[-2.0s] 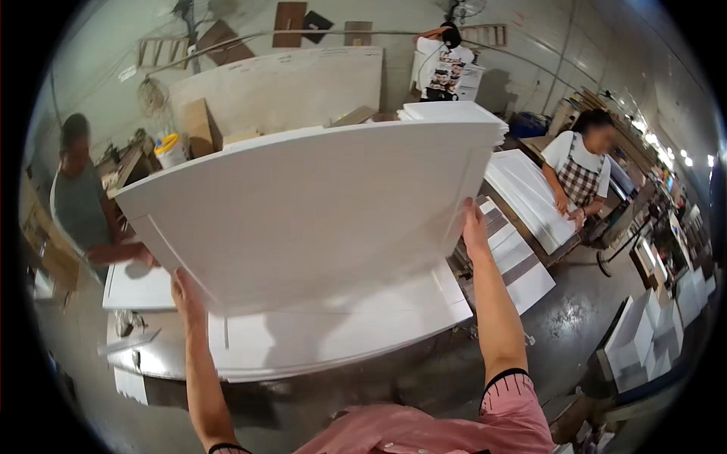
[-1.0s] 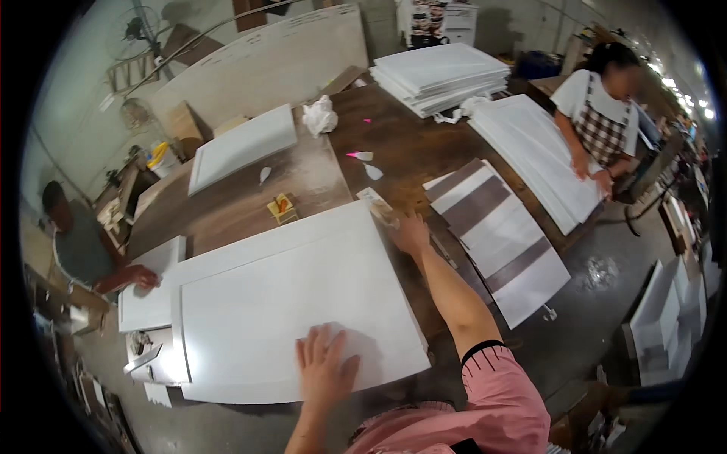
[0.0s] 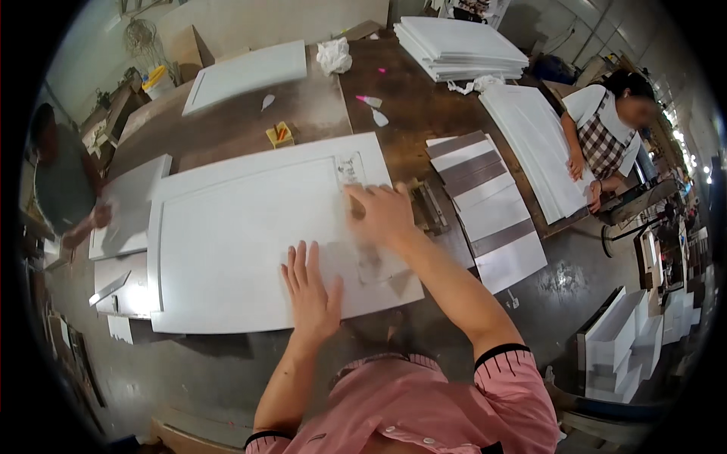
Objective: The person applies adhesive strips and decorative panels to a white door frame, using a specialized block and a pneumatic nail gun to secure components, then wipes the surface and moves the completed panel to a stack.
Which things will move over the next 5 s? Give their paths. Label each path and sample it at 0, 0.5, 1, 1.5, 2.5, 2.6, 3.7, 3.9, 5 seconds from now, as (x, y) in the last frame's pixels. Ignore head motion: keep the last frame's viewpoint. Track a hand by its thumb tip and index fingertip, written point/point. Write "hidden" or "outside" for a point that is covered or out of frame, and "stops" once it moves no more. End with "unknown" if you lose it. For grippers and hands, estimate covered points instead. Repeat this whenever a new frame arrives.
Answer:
clear template with wooden block handle: (361, 216) (367, 218) (367, 218) (367, 218) (367, 218) (367, 218) (361, 231) (362, 230) (361, 218)
white strip with brown back: (501, 238) (501, 238) (501, 238) (501, 238) (489, 277) (493, 280) (337, 235) (334, 238) (333, 230)
left hand: (337, 280)/(312, 245) (317, 317)/(301, 297) (444, 323)/(448, 307) (463, 317)/(465, 302) (462, 310)/(458, 303) (473, 313)/(467, 301) (341, 253)/(310, 239) (345, 243)/(317, 228) (347, 282)/(333, 235)
right hand: (352, 213)/(351, 185) (510, 219)/(509, 203) (512, 228)/(509, 205) (529, 255)/(535, 238) (508, 294)/(504, 279) (507, 300)/(501, 286) (360, 226)/(360, 208) (362, 225)/(358, 209) (362, 227)/(354, 206)

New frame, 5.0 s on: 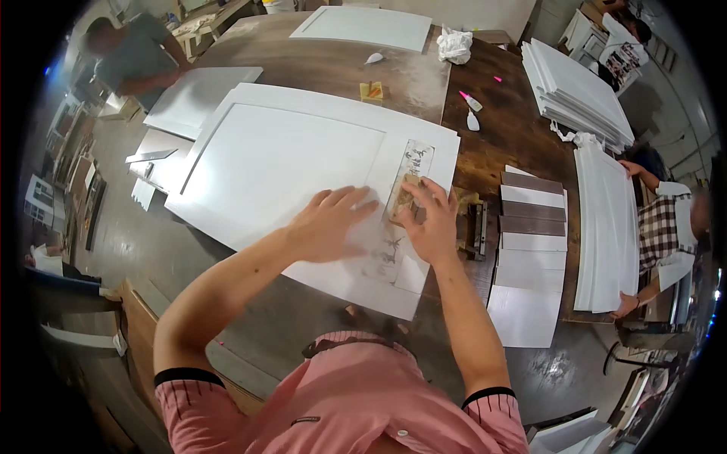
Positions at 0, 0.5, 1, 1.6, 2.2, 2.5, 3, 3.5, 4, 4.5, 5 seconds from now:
clear template with wooden block handle: (404, 202) (407, 202) (403, 205) (408, 204) (408, 204) (408, 204) (408, 204) (408, 204) (408, 204) (408, 204) (419, 190)
white strip with brown back: (373, 199) (380, 206) (366, 210) (386, 214) (391, 216) (388, 216) (390, 214) (386, 208) (386, 205) (391, 195) (391, 195)
yellow pneumatic nail gun: (471, 219) (471, 219) (471, 219) (491, 218) (429, 136) (424, 138) (433, 167) (370, 259) (371, 254) (479, 212) (465, 183)
left hand: (360, 254)/(371, 205) (360, 246)/(382, 204) (385, 189)/(398, 157) (386, 183)/(386, 148) (385, 184)/(388, 145) (384, 184)/(387, 145) (371, 211)/(377, 163) (345, 269)/(357, 212) (347, 267)/(358, 209) (333, 346)/(364, 338) (346, 264)/(350, 222)
right hand: (401, 211)/(405, 188) (406, 215)/(410, 193) (427, 211)/(431, 194) (481, 219)/(496, 201) (416, 135)/(415, 122) (412, 139)/(410, 126) (426, 185)/(427, 148) (363, 291)/(365, 245) (365, 283)/(375, 238) (468, 210)/(481, 201) (409, 207)/(426, 179)

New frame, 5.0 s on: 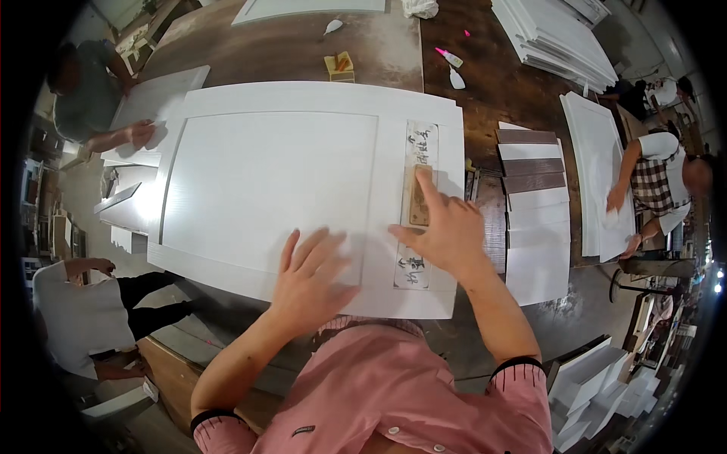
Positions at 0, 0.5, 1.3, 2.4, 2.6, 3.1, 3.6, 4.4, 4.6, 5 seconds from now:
white framed door panel: (301, 193) (301, 193) (276, 85) (329, 380) (365, 415) outside (409, 450) hidden hidden hidden
white framed door panel: hidden hidden (259, 408) (259, 408) (259, 408) (259, 408) (259, 408) (259, 408) (226, 316) (222, 251)
clear template with wooden block handle: (420, 197) (502, 160) hidden hidden hidden hidden hidden (462, 197) stops
left hand: (354, 293)/(348, 249) (330, 272)/(338, 230) (152, 151)/(87, 160) (403, 446)/(394, 434) (426, 453)/(417, 446) outside (444, 442)/(451, 443) (324, 381)/(306, 377) (267, 321)/(236, 306) (235, 283)/(226, 268)
right hand: (410, 215)/(424, 177) (492, 173)/(514, 141) (500, 207)/(493, 164) (311, 389)/(297, 368) (335, 445)/(324, 437) outside (390, 420)/(390, 413) (412, 324)/(421, 305) (402, 297)/(422, 271) (430, 310)/(438, 293)

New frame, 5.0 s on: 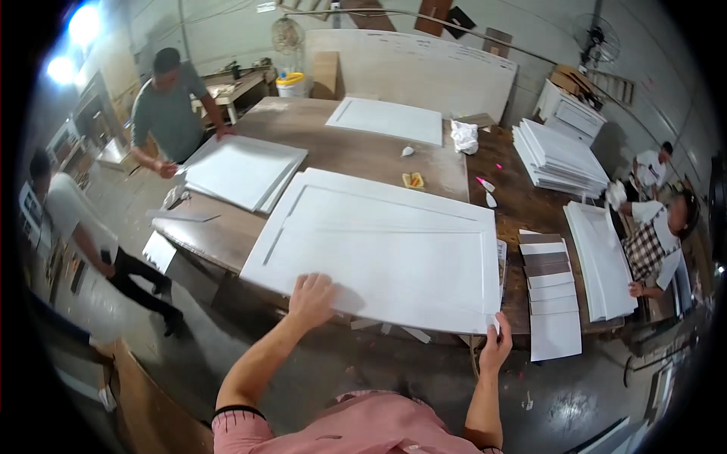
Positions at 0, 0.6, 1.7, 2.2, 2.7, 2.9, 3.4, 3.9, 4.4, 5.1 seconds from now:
white framed door panel: (381, 247) (402, 185) (417, 255) (404, 263) stops
clear template with wooden block handle: (501, 267) hidden (533, 264) (493, 264) (489, 260) (489, 260) (489, 260) (489, 260) (491, 264) (485, 270)
white strip with brown back: hidden hidden (557, 297) (557, 297) (557, 297) (547, 309) (543, 319) (544, 325) (480, 270) (466, 270)
left hand: (335, 304)/(339, 286) (233, 143)/(218, 139) (450, 331)/(455, 311) (449, 329)/(453, 312) (509, 354)/(519, 343) (539, 336)/(529, 325) (501, 329)/(493, 322) (549, 343)/(542, 326) (492, 283)/(473, 262) (474, 271)/(458, 261)
right hand: (492, 327)/(496, 317) (515, 225)/(517, 218) (531, 258)/(536, 252) (485, 259)/(492, 248) (567, 293)/(568, 291) (575, 310)/(576, 311) (556, 338)/(563, 322) (545, 352)/(538, 339) (497, 278)/(500, 255) (486, 270)/(488, 256)

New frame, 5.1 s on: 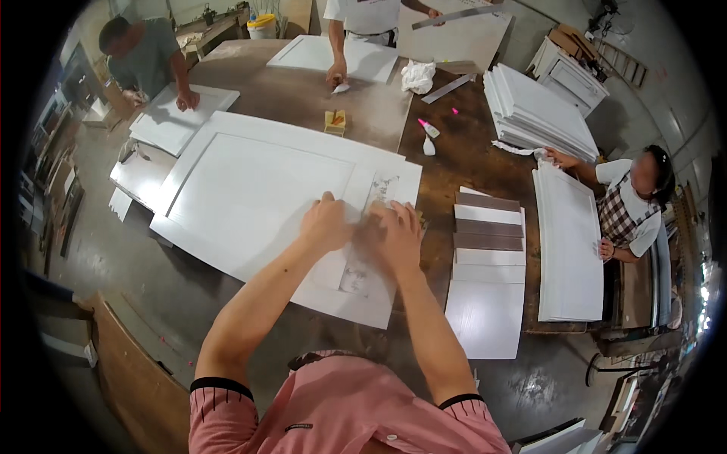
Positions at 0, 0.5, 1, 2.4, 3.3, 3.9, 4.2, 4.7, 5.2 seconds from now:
yellow pneumatic nail gun: (417, 226) (417, 226) (417, 226) (417, 226) (417, 226) (442, 225) (437, 180) (387, 164) (392, 170)
left hand: (355, 228)/(340, 213) (349, 245)/(353, 216) (333, 234)/(345, 215) (387, 162)/(389, 134) (348, 224)/(360, 190) (352, 218)/(356, 175) unknown
right hand: (372, 229)/(377, 212) (372, 233)/(386, 205) (372, 230)/(386, 203) (382, 221)/(395, 203) (405, 234)/(412, 226) (437, 219)/(441, 216) (441, 177)/(441, 162) (379, 162)/(381, 167) (383, 170)/(385, 171)

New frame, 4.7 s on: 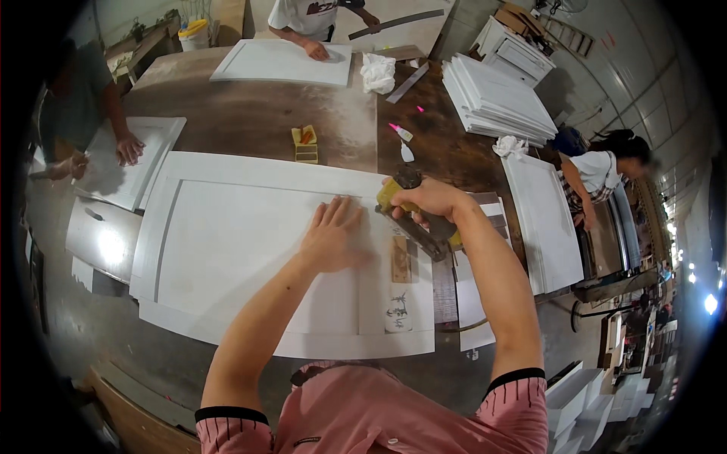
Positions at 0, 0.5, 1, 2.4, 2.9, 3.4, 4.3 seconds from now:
white framed door panel: (282, 252) (282, 252) (282, 252) (282, 252) (282, 252) (282, 252) (247, 156)
clear template with wooden block handle: (401, 260) (401, 260) (401, 260) (401, 260) (401, 260) (445, 228) (417, 251)
yellow pneumatic nail gun: (413, 208) (412, 209) (440, 270) (467, 289) (436, 280) hidden hidden
right hand: (395, 200)/(391, 201) (397, 206)/(392, 202) (435, 284)/(416, 242) (457, 299)/(452, 262) (427, 249)/(432, 231) (436, 242)/(450, 212) (372, 220)/(386, 190)

